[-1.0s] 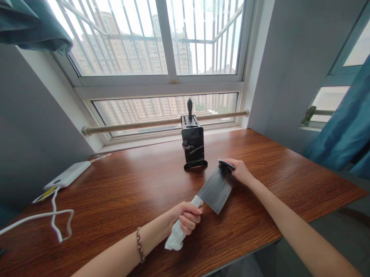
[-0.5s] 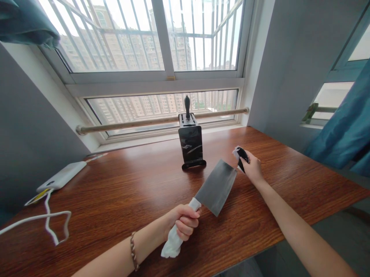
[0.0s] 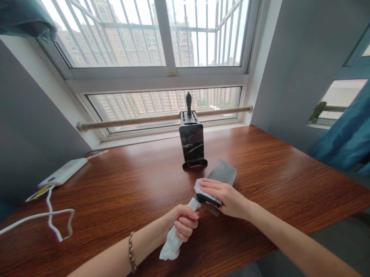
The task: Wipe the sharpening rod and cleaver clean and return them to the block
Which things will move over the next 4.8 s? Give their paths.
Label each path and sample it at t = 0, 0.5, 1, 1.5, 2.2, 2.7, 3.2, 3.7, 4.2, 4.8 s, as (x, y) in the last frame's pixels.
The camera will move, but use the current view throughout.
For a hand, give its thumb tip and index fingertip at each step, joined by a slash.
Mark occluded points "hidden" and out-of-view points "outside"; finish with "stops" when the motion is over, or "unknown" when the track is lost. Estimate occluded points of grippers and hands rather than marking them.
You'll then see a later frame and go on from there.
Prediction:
cleaver with white-wrapped handle: (213, 185) (208, 187) (204, 192) (211, 179) (204, 188) (206, 195) (210, 201) (207, 195) (203, 188) (216, 177)
black and white cloth: (206, 194) (212, 207) (229, 185) (204, 196) (213, 196) (228, 165) (233, 166) (234, 163) (244, 154) (206, 197)
left hand: (196, 218)/(192, 215) (194, 216)/(190, 213) (194, 215)/(191, 211) (195, 215)/(191, 212) (194, 216)/(193, 212) (194, 217)/(193, 213) (197, 223)/(193, 219) (195, 221)/(193, 217) (192, 211)/(188, 209) (195, 217)/(189, 213)
right hand: (213, 201)/(198, 191) (218, 215)/(206, 216) (229, 184)/(228, 190) (208, 198)/(201, 195) (213, 197)/(210, 198) (228, 162)/(226, 163) (229, 160)/(228, 161) (229, 161)/(229, 160) (242, 154)/(242, 150) (205, 203)/(193, 199)

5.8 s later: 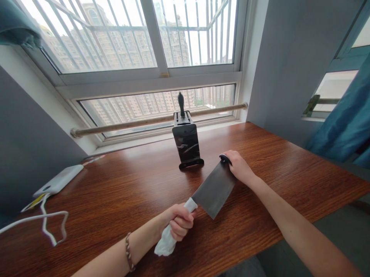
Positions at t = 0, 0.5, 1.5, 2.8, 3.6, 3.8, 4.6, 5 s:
cleaver with white-wrapped handle: (205, 198) (209, 176) (199, 183) (199, 185) (194, 181) (194, 181) (200, 173) (197, 177)
black and white cloth: (225, 160) (205, 193) (208, 198) (230, 175) (223, 190) (224, 187) (203, 194) (210, 190)
left hand: (189, 220)/(189, 216) (189, 217)/(188, 213) (189, 213)/(186, 209) (186, 219)/(184, 216) (188, 215)/(185, 212) (188, 215)/(184, 213) (191, 212)/(177, 220) (188, 209)/(187, 208)
right hand: (230, 161)/(222, 158) (209, 197)/(195, 194) (215, 202)/(201, 209) (228, 157)/(218, 162) (216, 172)/(210, 176) (218, 170)/(213, 173) (196, 216)/(191, 198) (198, 205)/(193, 203)

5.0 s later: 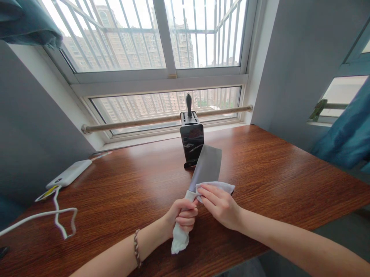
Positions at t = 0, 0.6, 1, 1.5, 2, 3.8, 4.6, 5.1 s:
cleaver with white-wrapped handle: (203, 175) (201, 178) (204, 185) (209, 189) (210, 190) (186, 178) (170, 166) (131, 76)
black and white cloth: (215, 189) (215, 188) (238, 165) (237, 171) (238, 170) (230, 192) (227, 194) (227, 191)
left hand: (193, 207)/(192, 205) (191, 204)/(186, 204) (191, 210)/(187, 209) (195, 218)/(192, 214) (196, 219)/(194, 215) (158, 181)/(168, 168) (134, 149)/(129, 153) (104, 63)/(88, 66)
right hand: (204, 202)/(199, 200) (216, 202)/(207, 207) (243, 153)/(237, 152) (234, 159)/(233, 154) (239, 154)/(235, 153) (218, 173)/(214, 173) (216, 178)/(216, 181) (218, 174)/(217, 176)

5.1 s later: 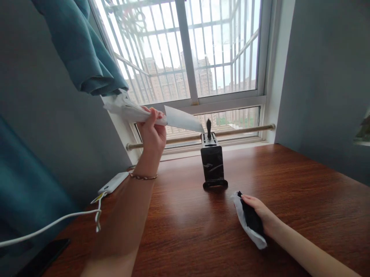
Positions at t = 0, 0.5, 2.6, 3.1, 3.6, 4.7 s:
cleaver with white-wrapped handle: (172, 119) (184, 123) hidden hidden (204, 128) (204, 128)
black and white cloth: (250, 219) (248, 213) (250, 210) (251, 209) (243, 213) (247, 196)
left hand: (158, 111)/(148, 114) (181, 118)/(176, 118) unknown
right hand: (239, 198)/(238, 201) (240, 195)/(240, 197) (242, 193)/(241, 194) (244, 190)/(242, 193) (241, 194)/(238, 194) (257, 176)/(252, 174)

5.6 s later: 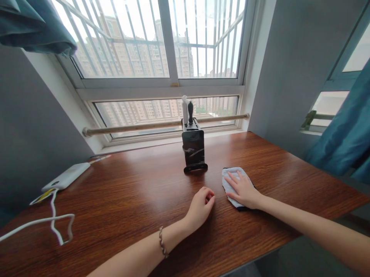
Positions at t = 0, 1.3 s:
black knife block: (194, 146) (219, 139)
left hand: (214, 197)/(217, 199) (198, 181)/(194, 175)
right hand: (228, 192)/(225, 177) (219, 141)/(232, 132)

